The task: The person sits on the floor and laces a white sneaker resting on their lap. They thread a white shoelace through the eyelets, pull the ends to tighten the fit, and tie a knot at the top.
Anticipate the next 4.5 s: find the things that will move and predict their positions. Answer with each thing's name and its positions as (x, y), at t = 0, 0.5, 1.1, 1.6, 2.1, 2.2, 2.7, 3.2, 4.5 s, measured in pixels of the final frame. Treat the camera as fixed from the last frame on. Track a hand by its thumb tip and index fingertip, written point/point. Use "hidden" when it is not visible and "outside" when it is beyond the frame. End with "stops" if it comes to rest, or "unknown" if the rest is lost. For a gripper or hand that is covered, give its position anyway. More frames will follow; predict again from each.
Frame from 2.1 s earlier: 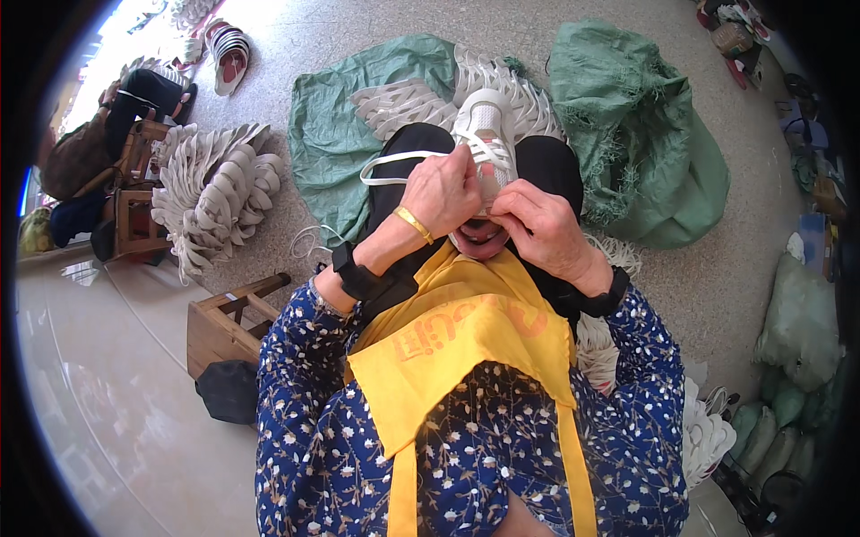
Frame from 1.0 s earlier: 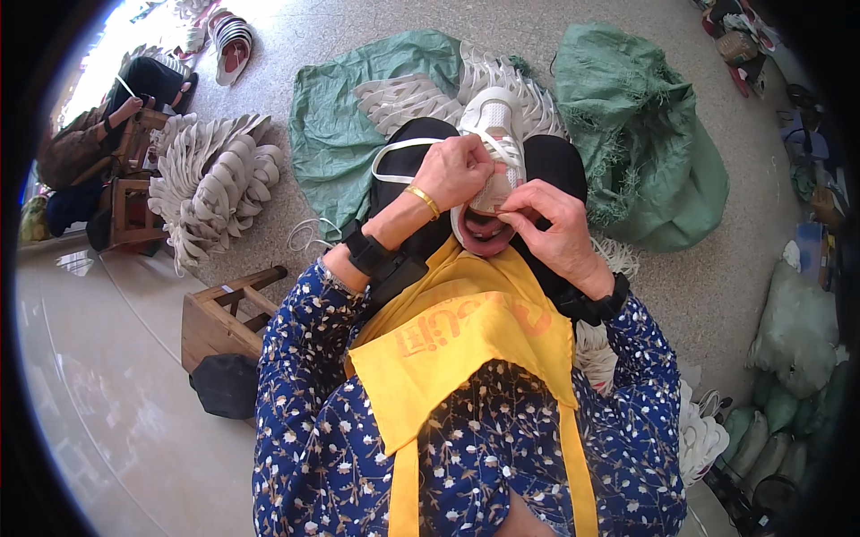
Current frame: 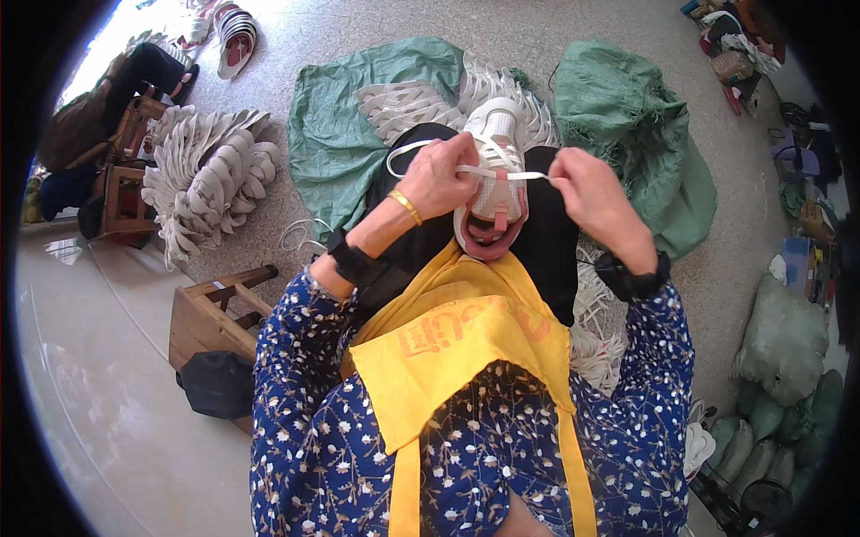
white shoelace: (494, 164) (491, 160) (507, 179) (511, 177) (507, 167) (504, 162) (491, 166) (506, 171) (500, 161)
left hand: (465, 169)/(467, 160) (426, 121)/(426, 117) (487, 153)/(492, 144) (488, 165)/(500, 159) (487, 161)/(500, 143) (487, 160)/(499, 144) (484, 178)/(486, 162) (476, 160)/(472, 158) (481, 179)/(478, 174)
right hand: (558, 178)/(563, 171) (642, 164)/(629, 158) (656, 241)/(652, 234) (550, 187)/(546, 182) (517, 161)/(511, 159) (501, 155)/(491, 158) (501, 175)/(500, 175) (599, 190)/(598, 196) (523, 183)/(525, 180)

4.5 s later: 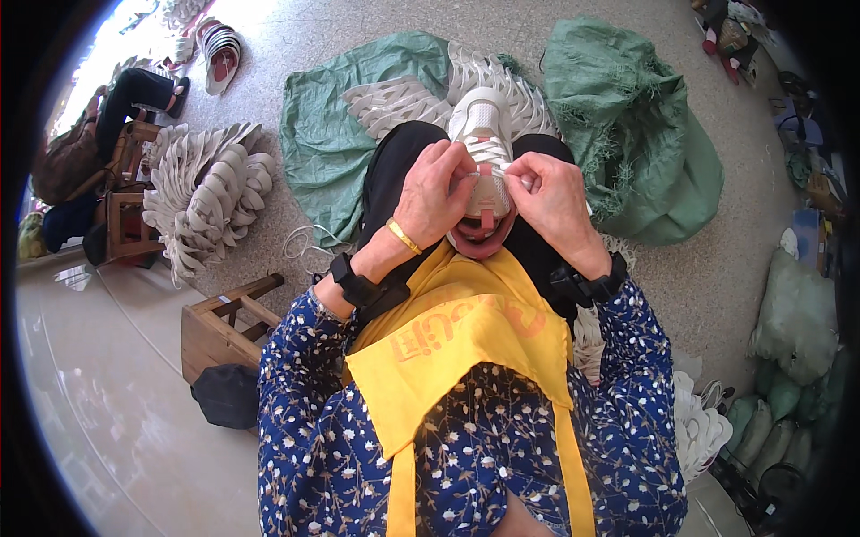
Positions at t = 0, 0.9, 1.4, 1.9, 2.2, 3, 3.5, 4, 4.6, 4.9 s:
right hand: (513, 175)/(515, 172) (491, 166)/(491, 168) (498, 171)/(496, 173) (497, 173)/(497, 175) (494, 171)/(493, 170) (497, 172)/(494, 173) (495, 169)/(498, 167) (492, 173)/(492, 174) stops

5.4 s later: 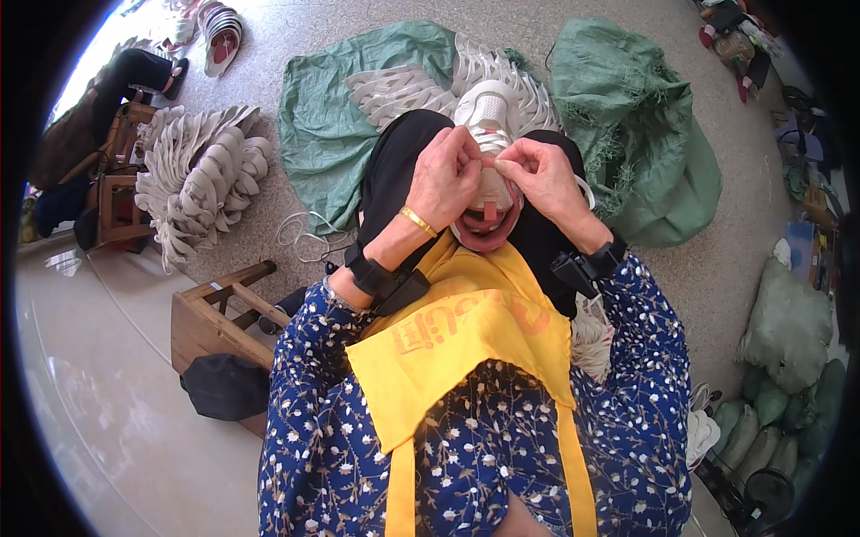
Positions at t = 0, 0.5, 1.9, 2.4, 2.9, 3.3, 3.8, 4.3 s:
left hand: (475, 159)/(470, 156) (476, 160)/(470, 154) (480, 162)/(468, 154) (478, 162)/(466, 155) (427, 162)/(412, 157) (462, 161)/(451, 151) (473, 158)/(460, 150) (393, 148)/(386, 158)
right hand: (496, 161)/(499, 165) (500, 166)/(502, 164) (498, 161)/(499, 163) (504, 166)/(509, 161) (552, 178)/(555, 173) (511, 159)/(516, 148) (488, 159)/(487, 153) (565, 175)/(569, 160)

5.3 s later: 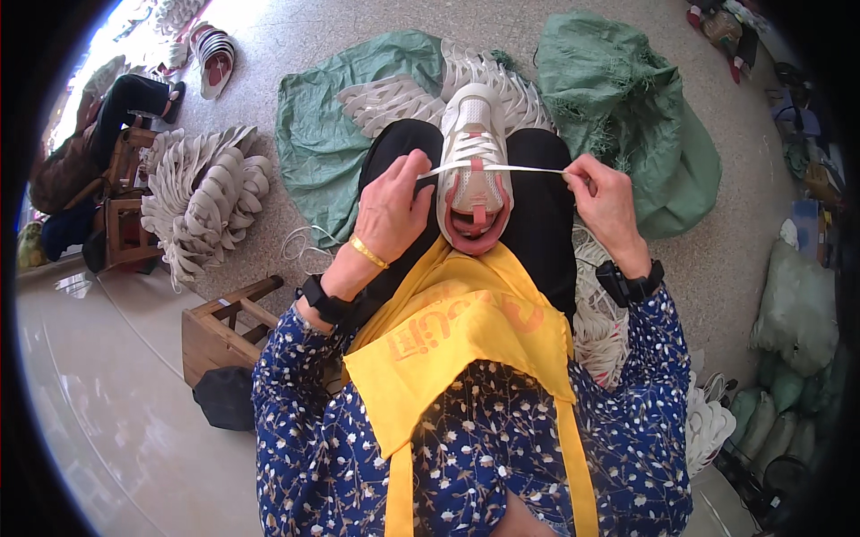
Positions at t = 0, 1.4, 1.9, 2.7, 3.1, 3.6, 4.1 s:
left hand: (428, 184)/(426, 170) (257, 208)/(251, 210) (244, 204)/(240, 203) (422, 205)/(411, 203) (429, 170)/(424, 172) (431, 171)/(428, 173) (440, 167)/(435, 169)
right hand: (571, 174)/(576, 174) (669, 222)/(666, 215) (661, 224)/(659, 227) (521, 182)/(524, 191) (517, 164)/(515, 162) (510, 169)/(512, 165) (507, 168)/(510, 165)

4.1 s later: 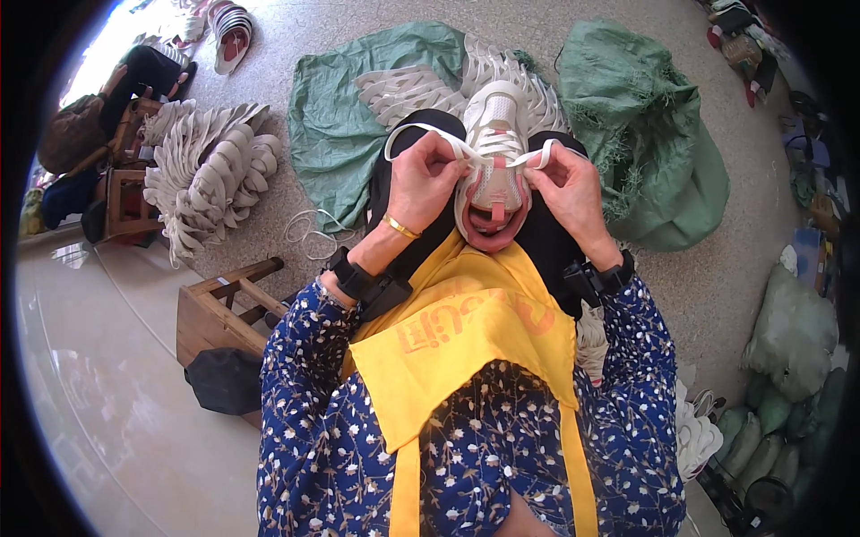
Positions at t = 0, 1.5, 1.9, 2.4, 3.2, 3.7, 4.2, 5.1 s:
white shoelace: (494, 150) (497, 146) (499, 140) (499, 143) (502, 154) (518, 163) (505, 162) (498, 162)
left hand: (461, 161)/(455, 162) (475, 176)/(466, 160) (467, 171)/(470, 158) (473, 169)/(471, 159) (470, 164)/(467, 155) (492, 165)/(490, 154) (471, 157)/(465, 168) (467, 154)/(455, 147)
right hand: (527, 168)/(530, 165) (535, 180)/(533, 166) (537, 171)/(534, 165) (500, 200)/(505, 201) (552, 234)/(558, 241) (571, 202)/(577, 204) (611, 194)/(614, 214) (544, 175)/(550, 163)

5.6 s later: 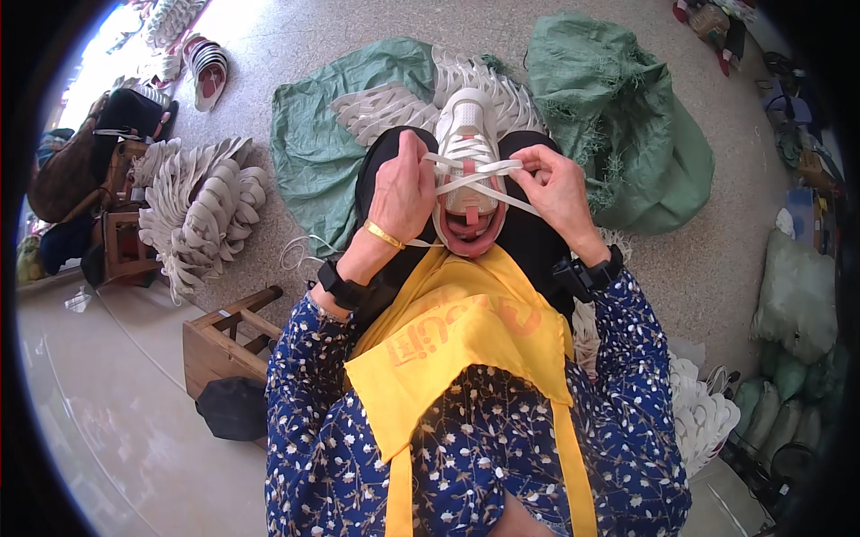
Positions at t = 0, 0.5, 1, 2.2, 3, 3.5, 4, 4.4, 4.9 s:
left hand: (429, 161)/(420, 152) (418, 161)/(414, 161) (431, 191)/(415, 184) (359, 193)/(352, 187) (312, 223)/(307, 221) (358, 94)/(354, 103) (432, 191)/(423, 193) (425, 186)/(419, 188) (425, 183)/(418, 185)
right hand: (512, 168)/(515, 161) (512, 163)/(515, 157) (524, 212)/(532, 197) (590, 183)/(588, 179) (602, 206)/(601, 207) (605, 80)/(590, 98) (520, 178)/(518, 173) (512, 181)/(513, 176) (500, 182)/(505, 179)

